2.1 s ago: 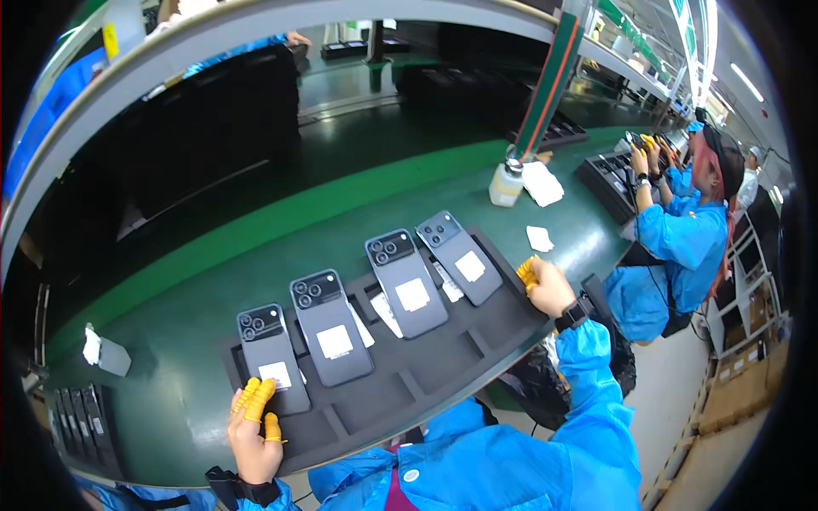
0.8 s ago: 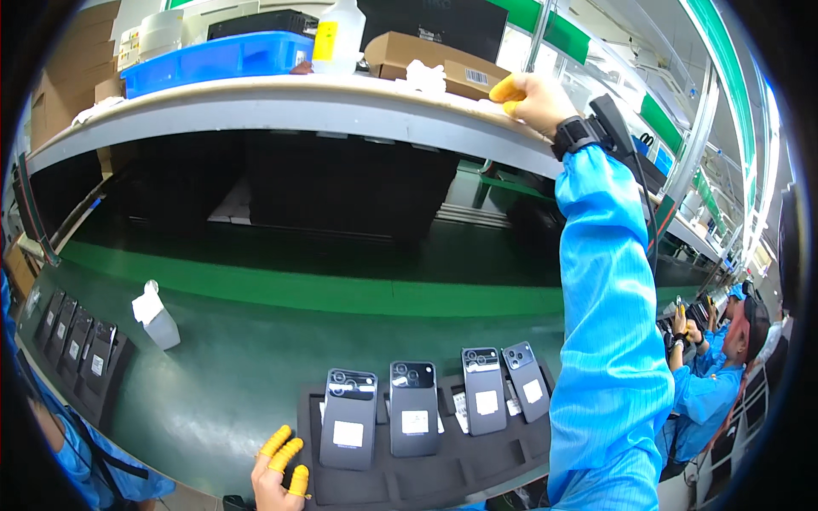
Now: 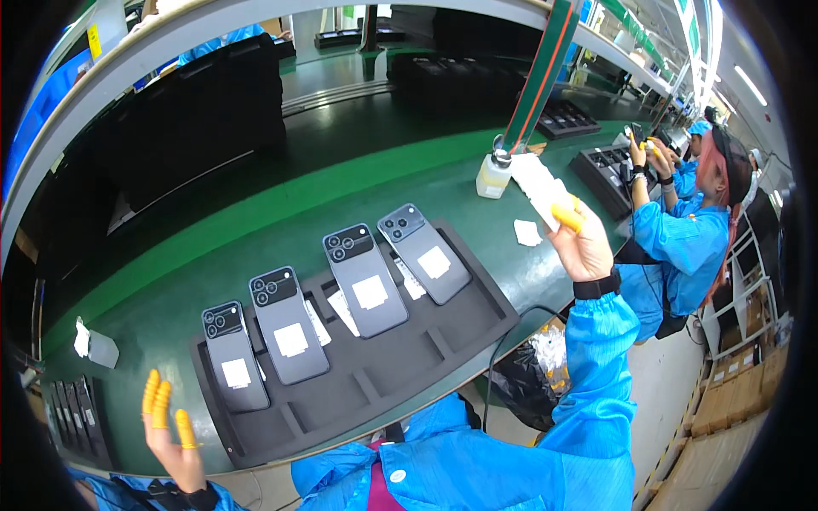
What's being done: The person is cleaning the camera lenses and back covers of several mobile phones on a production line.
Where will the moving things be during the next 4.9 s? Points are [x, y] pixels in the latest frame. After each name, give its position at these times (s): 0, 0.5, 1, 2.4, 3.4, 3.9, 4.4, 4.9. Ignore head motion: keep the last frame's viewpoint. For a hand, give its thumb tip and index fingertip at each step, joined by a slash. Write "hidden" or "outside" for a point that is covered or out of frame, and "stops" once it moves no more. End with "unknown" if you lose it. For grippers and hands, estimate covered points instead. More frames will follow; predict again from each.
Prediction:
white cleaning wipe: [551, 204] [544, 162] hidden [450, 193] [355, 247] [364, 253] [370, 263] [363, 246]
left hand: [180, 410]/[165, 385] [182, 371]/[167, 327] [73, 303]/[62, 271] [348, 353]/[375, 320] [358, 354]/[377, 320] stops
right hand: [563, 209]/[556, 192] [548, 168]/[542, 154] [519, 166]/[509, 156] [470, 207]/[449, 190] [375, 272]/[364, 261] [386, 273]/[360, 254] [397, 286]/[367, 269] [384, 274]/[370, 261]

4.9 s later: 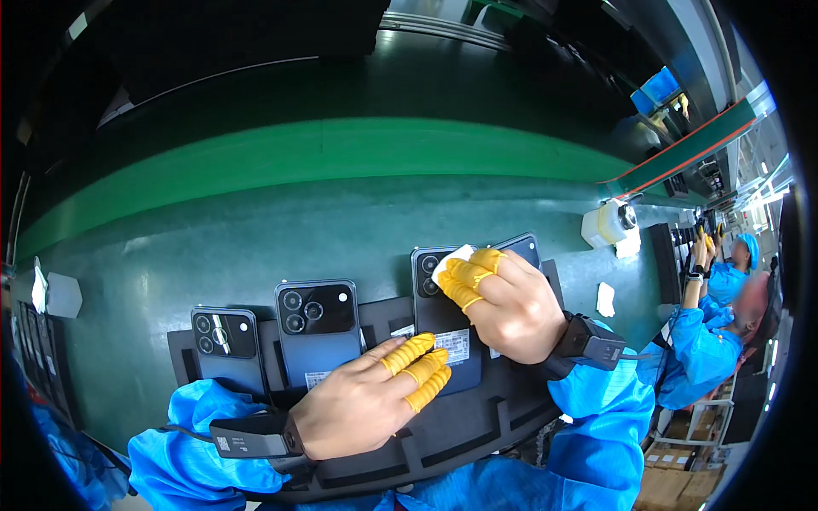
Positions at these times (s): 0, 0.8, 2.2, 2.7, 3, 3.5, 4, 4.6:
white cleaning wipe: [451, 263] [455, 282] [440, 262] [433, 278] [422, 288] [447, 292] [439, 313] [455, 265]
right hand: [470, 318]/[460, 296] [481, 321]/[457, 292] [471, 285]/[452, 260] [458, 305]/[440, 277] [449, 315]/[429, 287] [483, 325]/[460, 305] [475, 333]/[459, 319] [480, 296]/[461, 278]

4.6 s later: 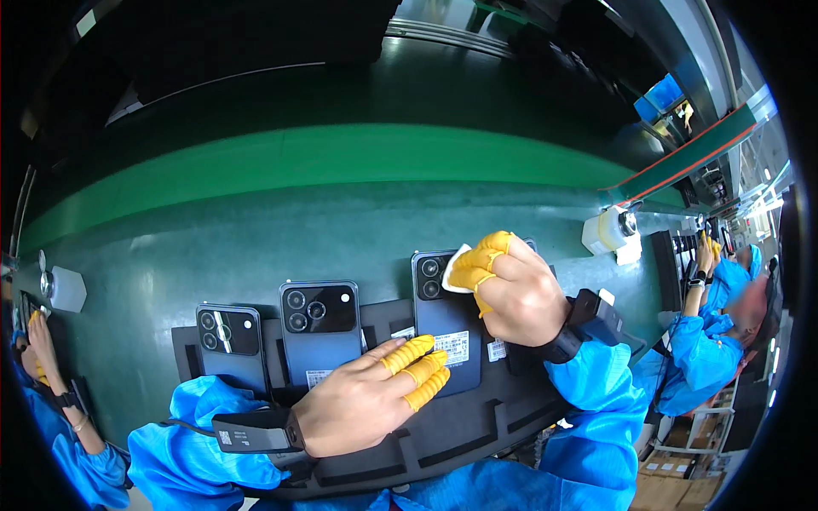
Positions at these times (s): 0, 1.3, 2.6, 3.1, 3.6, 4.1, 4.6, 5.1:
white cleaning wipe: [456, 270] [458, 309] [458, 330] [323, 298] [343, 316] [337, 307] [312, 322] [335, 307]
left hand: [404, 408]/[443, 374] [403, 408]/[443, 369] [407, 409]/[440, 367] [321, 453]/[343, 403] [309, 444]/[347, 398] [313, 441]/[349, 398] stops
right hand: [481, 300]/[463, 282] [481, 348]/[461, 322] [497, 345]/[475, 331] [360, 337]/[327, 312] [393, 352]/[343, 330] [377, 331]/[340, 311] [354, 337]/[310, 317] [380, 325]/[338, 312]

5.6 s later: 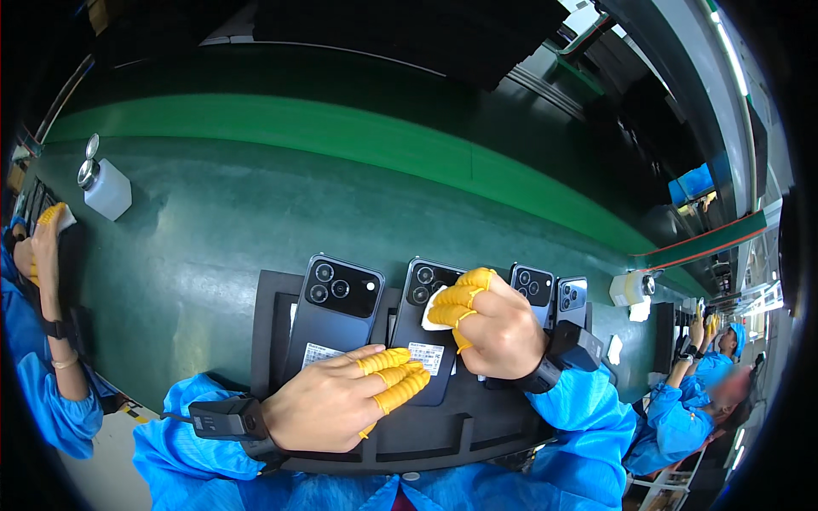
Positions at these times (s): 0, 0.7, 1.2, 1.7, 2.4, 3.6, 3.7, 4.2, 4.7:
white cleaning wipe: [435, 310] [453, 317] [429, 290] [442, 296] [441, 255] [453, 291] [440, 283] [494, 287] [488, 295]
right hand: [466, 336]/[440, 317] [484, 337]/[460, 320] [458, 310]/[437, 293] [476, 319]/[450, 299] [462, 303]/[448, 271] [477, 322]/[458, 305] [465, 310]/[446, 296] [521, 318]/[506, 296] [496, 330]/[492, 309]

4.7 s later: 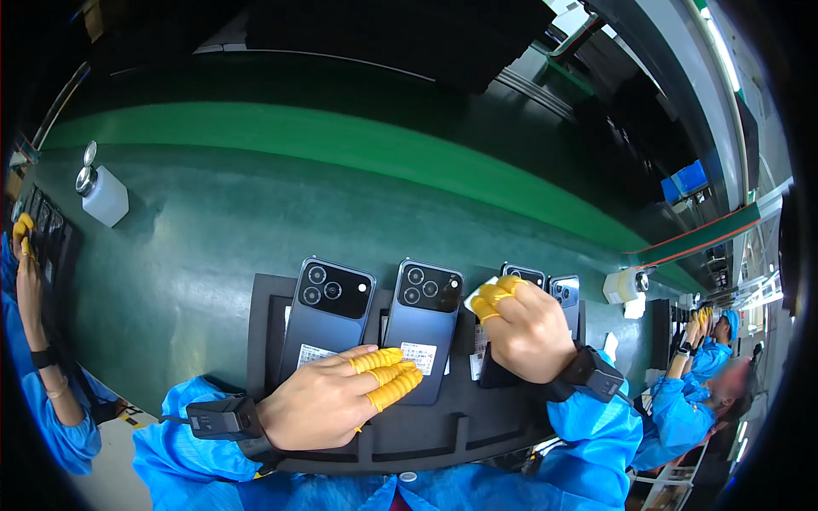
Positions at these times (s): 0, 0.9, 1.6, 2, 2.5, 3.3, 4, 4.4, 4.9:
white cleaning wipe: [481, 295] [460, 305] [323, 270] [367, 309] [389, 306] [351, 286] [335, 309] [344, 279] [361, 312]
left hand: [368, 403]/[421, 373] [367, 405]/[420, 375] [329, 428]/[342, 387] [318, 430]/[341, 385] [317, 425]/[345, 385] [316, 418]/[342, 385] stops
right hand: [490, 329]/[485, 309] [471, 357]/[465, 338] [349, 308]/[332, 284] [391, 348]/[366, 327] [413, 353]/[400, 337] [383, 318]/[351, 291] [365, 337]/[341, 318] [377, 301]/[353, 289] [391, 332]/[365, 319]

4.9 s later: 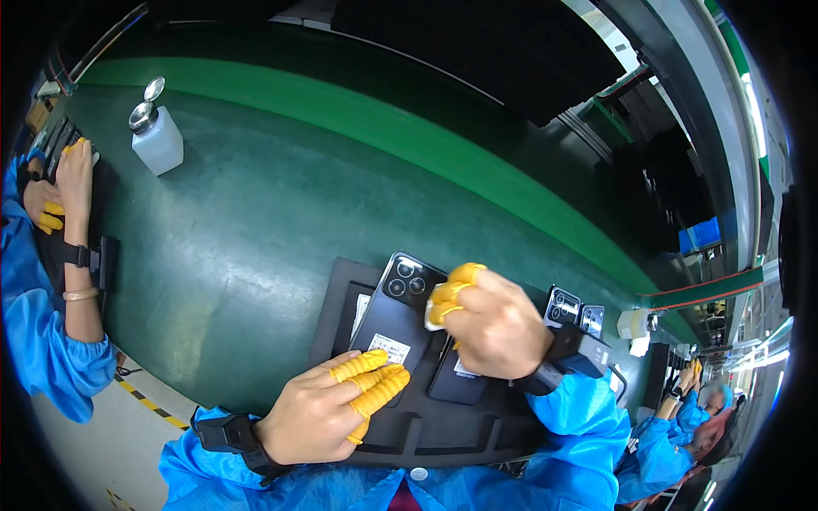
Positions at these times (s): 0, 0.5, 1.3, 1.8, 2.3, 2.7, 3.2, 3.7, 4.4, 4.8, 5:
white cleaning wipe: [433, 310] [417, 285] [405, 295] [451, 285] [427, 341] [427, 306] [443, 274] [438, 291] [396, 295] [476, 235] [429, 274]
right hand: [457, 333]/[438, 318] [442, 309]/[423, 294] [435, 313]/[416, 303] [480, 309]/[465, 297] [459, 353]/[436, 345] [446, 349]/[434, 328] [455, 317]/[447, 292] [458, 339]/[445, 314] [424, 320]/[401, 298] [504, 259]/[487, 236] [470, 296]/[443, 276]

